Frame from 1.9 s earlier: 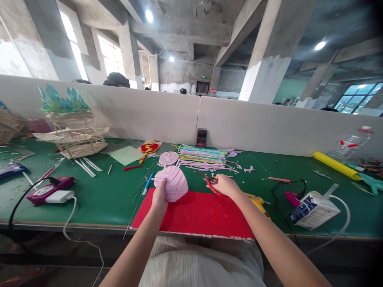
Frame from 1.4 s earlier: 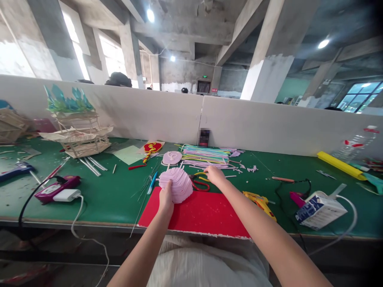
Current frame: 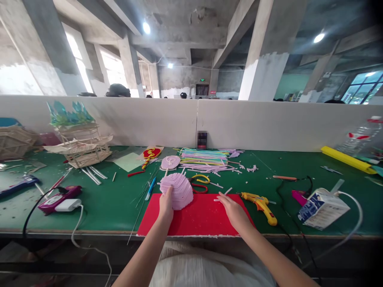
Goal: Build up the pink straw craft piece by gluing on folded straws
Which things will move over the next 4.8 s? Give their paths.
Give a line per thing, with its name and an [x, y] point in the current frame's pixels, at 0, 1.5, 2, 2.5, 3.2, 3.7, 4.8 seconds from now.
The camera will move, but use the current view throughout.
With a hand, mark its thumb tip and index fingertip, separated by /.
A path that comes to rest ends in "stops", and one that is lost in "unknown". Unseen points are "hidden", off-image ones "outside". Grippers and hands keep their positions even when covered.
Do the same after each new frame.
pink straw fan-shaped craft piece: [177, 191] [195, 200] [195, 200] [195, 200] [205, 210] stops
folded pink straws: [224, 195] [206, 181] [205, 180] [207, 178] [217, 182] [216, 178] [206, 184]
right hand: [228, 206]/[217, 197] [202, 185]/[201, 187] [201, 183]/[199, 184] [203, 181]/[201, 179] [223, 174]/[219, 176] [216, 175]/[217, 175] [215, 184]/[218, 185]

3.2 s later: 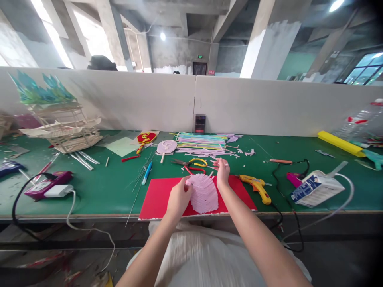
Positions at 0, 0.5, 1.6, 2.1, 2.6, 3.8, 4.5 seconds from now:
folded pink straws: [214, 166] [213, 161] [204, 168] [201, 179] [200, 178] [201, 171] [201, 173]
left hand: [191, 187]/[192, 177] [189, 186]/[192, 181] [181, 183]/[182, 176] [183, 178]/[184, 176] [198, 174]/[195, 178] [199, 173]/[201, 178] [199, 176]/[200, 183]
right hand: [221, 157]/[217, 160] [214, 159]/[214, 159] [213, 168]/[216, 169] [209, 182]/[212, 183] [208, 180]/[210, 181] [203, 169]/[202, 170] [202, 170]/[201, 171]

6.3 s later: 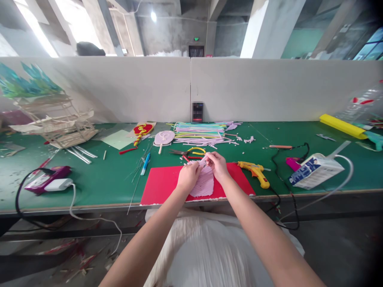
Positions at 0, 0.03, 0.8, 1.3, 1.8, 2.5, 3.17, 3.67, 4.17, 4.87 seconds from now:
folded pink straws: [202, 163] [202, 163] [202, 163] [202, 164] [202, 163] [201, 161] [200, 154] [193, 160] [197, 161] [199, 170]
left hand: [200, 166]/[199, 172] [201, 166]/[199, 172] [201, 167]/[199, 172] [201, 167]/[199, 173] [201, 166]/[199, 171] [198, 165]/[201, 170] [199, 153]/[198, 158] [193, 155]/[194, 164] [194, 157]/[195, 166] [190, 183]/[195, 173]
right hand: [207, 153]/[209, 157] [207, 153]/[209, 157] [207, 154]/[209, 158] [207, 154]/[209, 158] [208, 153]/[210, 157] [206, 151]/[206, 156] [204, 146]/[205, 153] [196, 149]/[197, 156] [200, 151]/[203, 159] [204, 164]/[207, 167]

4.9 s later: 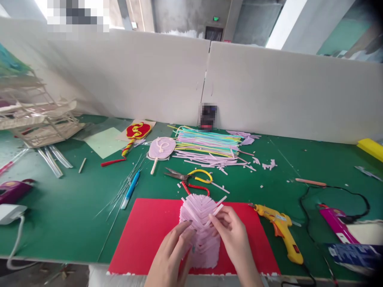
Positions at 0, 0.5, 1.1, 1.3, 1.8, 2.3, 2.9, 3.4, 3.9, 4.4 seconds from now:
folded pink straws: [203, 224] [204, 231] [203, 236] [202, 236] [201, 237] [203, 233] [207, 230] [209, 229] [208, 230] [205, 227]
left hand: [188, 250]/[197, 234] [176, 220]/[180, 208] [174, 222]/[178, 210] [175, 223]/[179, 210] [175, 222]/[177, 208] [203, 270]/[205, 232] [203, 268]/[211, 239] [204, 265]/[210, 236] [197, 255]/[207, 237] [199, 231]/[198, 234]
right hand: [211, 217]/[215, 215] [211, 221]/[211, 212] [211, 225]/[210, 223] [209, 226]/[208, 226] [208, 226]/[207, 226] [209, 224]/[207, 225] [218, 231]/[214, 227] [224, 230]/[218, 224] [225, 229]/[220, 223] [208, 234]/[204, 236]

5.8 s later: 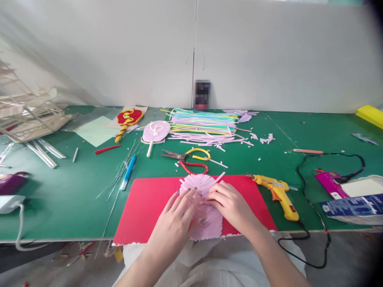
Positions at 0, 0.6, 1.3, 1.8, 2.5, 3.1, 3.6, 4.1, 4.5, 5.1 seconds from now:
yellow hot glue gun: [278, 191] [278, 191] [278, 191] [278, 191] [278, 191] [278, 191] [278, 191] [278, 191] [278, 191] [286, 185]
left hand: [198, 214]/[201, 197] [196, 223]/[198, 201] [205, 233]/[206, 204] [204, 231]/[206, 203] [202, 227]/[206, 202] [201, 226]/[205, 203] [200, 224]/[205, 202] [201, 225]/[206, 202] [200, 224]/[205, 202] [197, 224]/[205, 206]
right hand: [207, 200]/[206, 202] [214, 207]/[207, 201] [221, 216]/[213, 196] [220, 216]/[213, 195] unknown

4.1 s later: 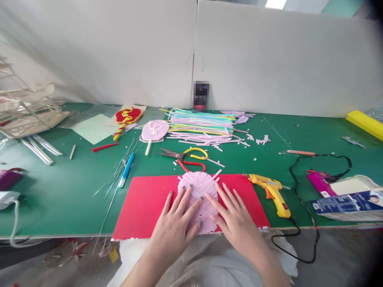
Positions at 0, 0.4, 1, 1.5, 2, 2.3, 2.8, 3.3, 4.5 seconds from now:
yellow hot glue gun: [271, 189] [271, 189] [279, 184] [259, 183] [244, 189] [234, 190] stops
left hand: [197, 221]/[203, 199] [197, 220]/[202, 199] [194, 221]/[202, 203] [197, 195]/[198, 198] [192, 194]/[193, 195] stops
right hand: [213, 216]/[207, 194] [280, 193]/[281, 194] [275, 191]/[287, 197] [249, 197]/[267, 189] [242, 203]/[251, 191] [237, 203]/[242, 191] [237, 204]/[239, 192] [237, 205]/[238, 191] [240, 206]/[240, 191]

